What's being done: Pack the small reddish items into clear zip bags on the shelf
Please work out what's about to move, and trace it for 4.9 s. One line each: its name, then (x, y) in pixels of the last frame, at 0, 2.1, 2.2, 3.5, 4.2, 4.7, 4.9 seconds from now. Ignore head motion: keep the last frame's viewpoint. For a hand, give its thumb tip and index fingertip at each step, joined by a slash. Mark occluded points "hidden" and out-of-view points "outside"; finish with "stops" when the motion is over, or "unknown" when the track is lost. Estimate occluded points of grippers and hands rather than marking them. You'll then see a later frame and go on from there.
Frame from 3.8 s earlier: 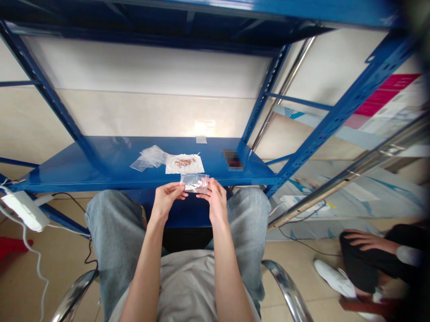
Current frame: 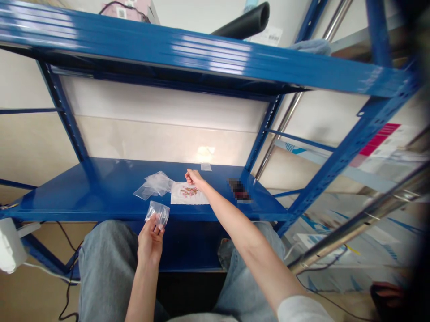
clear zip bag: (158, 215) (159, 185) (158, 186) (187, 220) (196, 208) hidden hidden
small square clear zip bag: (206, 166) hidden (211, 173) stops
left hand: (156, 216)/(156, 213) (168, 199)/(171, 190) (168, 199)/(172, 193) (193, 229)/(197, 219) (190, 216)/(201, 202) (193, 223)/(202, 211) (190, 226)/(201, 209)

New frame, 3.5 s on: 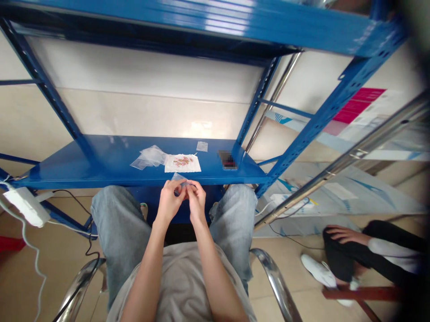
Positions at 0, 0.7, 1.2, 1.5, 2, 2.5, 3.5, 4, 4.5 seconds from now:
clear zip bag: (179, 182) (184, 169) hidden hidden hidden hidden (183, 202) (185, 190) (182, 193)
left hand: (184, 188)/(187, 181) (180, 176)/(189, 166) (182, 181)/(189, 172) (181, 185)/(190, 171) (175, 191)/(178, 189) (177, 186)/(179, 185) (187, 185)/(192, 189) (191, 191)/(189, 190) (191, 193)/(188, 192)
right hand: (187, 185)/(187, 182) (188, 171)/(191, 170) (190, 184)/(173, 185) (183, 187)/(173, 187) (180, 188)/(172, 189) (181, 183)/(175, 184) (191, 160)/(191, 162) (191, 179)/(192, 180) (186, 186)/(183, 186)

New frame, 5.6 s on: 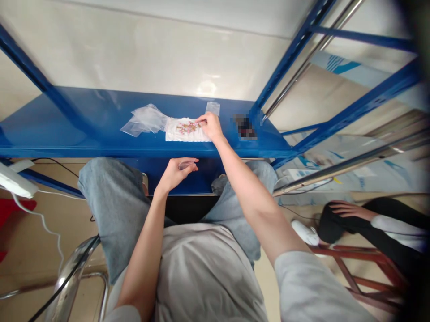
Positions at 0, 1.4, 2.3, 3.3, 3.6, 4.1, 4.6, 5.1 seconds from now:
left hand: (198, 165)/(199, 162) (196, 163)/(195, 163) (202, 168)/(197, 171) (197, 169)/(196, 167) (198, 166)/(196, 166) (200, 167)/(196, 170) (195, 162)/(194, 162) (194, 165)/(195, 164)
right hand: (201, 121)/(195, 122) (196, 154)/(193, 151) (202, 125)/(201, 126) (187, 161)/(183, 160) (190, 159)/(183, 159) (229, 100)/(215, 89) (189, 153)/(189, 155) (207, 147)/(212, 142)

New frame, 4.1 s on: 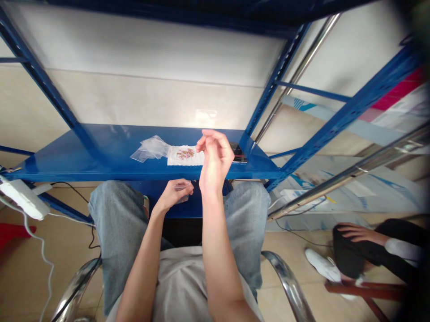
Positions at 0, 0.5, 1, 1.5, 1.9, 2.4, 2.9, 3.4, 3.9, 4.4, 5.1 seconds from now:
clear zip bag: (182, 193) (179, 192) (188, 188) (187, 187) (186, 185) (189, 187) (190, 185) (185, 187) (213, 168) (214, 153) (213, 153)
left hand: (195, 187)/(192, 190) (190, 183)/(190, 183) (189, 185)/(191, 185) (186, 177)/(188, 182) (181, 173)/(184, 184) (186, 176)/(185, 180) (188, 177)/(188, 179) (182, 176)/(181, 181) (182, 177)/(188, 180) (173, 172)/(177, 179) (168, 171)/(174, 175)
right hand: (208, 141)/(200, 133) (185, 175)/(185, 177) (200, 171)/(204, 167) (194, 174)/(192, 179) (192, 174)/(192, 179) (189, 176)/(190, 180) (189, 175)/(190, 178) (191, 174)/(187, 178) (219, 154)/(215, 156) (200, 148)/(197, 140) (176, 140)/(174, 140)

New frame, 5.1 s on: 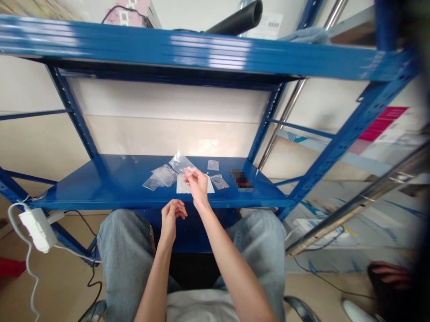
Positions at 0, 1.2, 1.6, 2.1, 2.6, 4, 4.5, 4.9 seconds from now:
clear zip bag: (181, 164) (189, 210) (188, 206) (175, 211) (167, 199) (171, 193) (180, 192) (178, 189)
left hand: (178, 199)/(183, 204) (186, 203)/(185, 197) (172, 200)/(177, 195) (165, 200)/(168, 205) (159, 189)/(160, 191) (169, 185)/(167, 183) (191, 195)/(191, 186) (185, 192)/(191, 188)
right hand: (186, 171)/(184, 171) (192, 208)/(192, 215) (196, 204)/(195, 214) (188, 210)/(185, 214) (199, 188)/(195, 186) (178, 196)/(179, 198) (193, 191)/(191, 191) (190, 193)/(187, 190)

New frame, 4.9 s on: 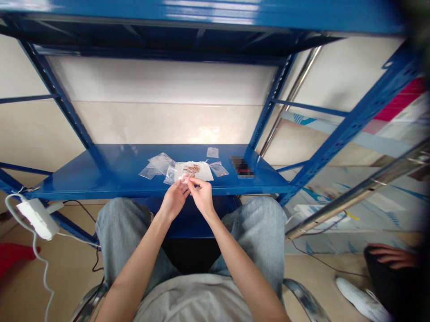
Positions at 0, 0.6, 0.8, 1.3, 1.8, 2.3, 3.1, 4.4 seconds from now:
clear zip bag: (175, 177) (178, 180) (182, 176) (186, 179) (181, 171) (185, 168) stops
left hand: (182, 180)/(188, 176) (183, 182)/(191, 180) (181, 179)/(184, 175) (188, 190)/(187, 172) (184, 171)/(186, 165) (189, 168)/(191, 165) (192, 169)/(192, 168) (190, 169)/(190, 170)
right hand: (187, 181)/(184, 178) (186, 188)/(181, 184) (195, 179)/(191, 180) (184, 190)/(180, 192) (196, 169)/(194, 171) (198, 170)/(197, 171) (197, 163)/(195, 166) (192, 173)/(193, 174)

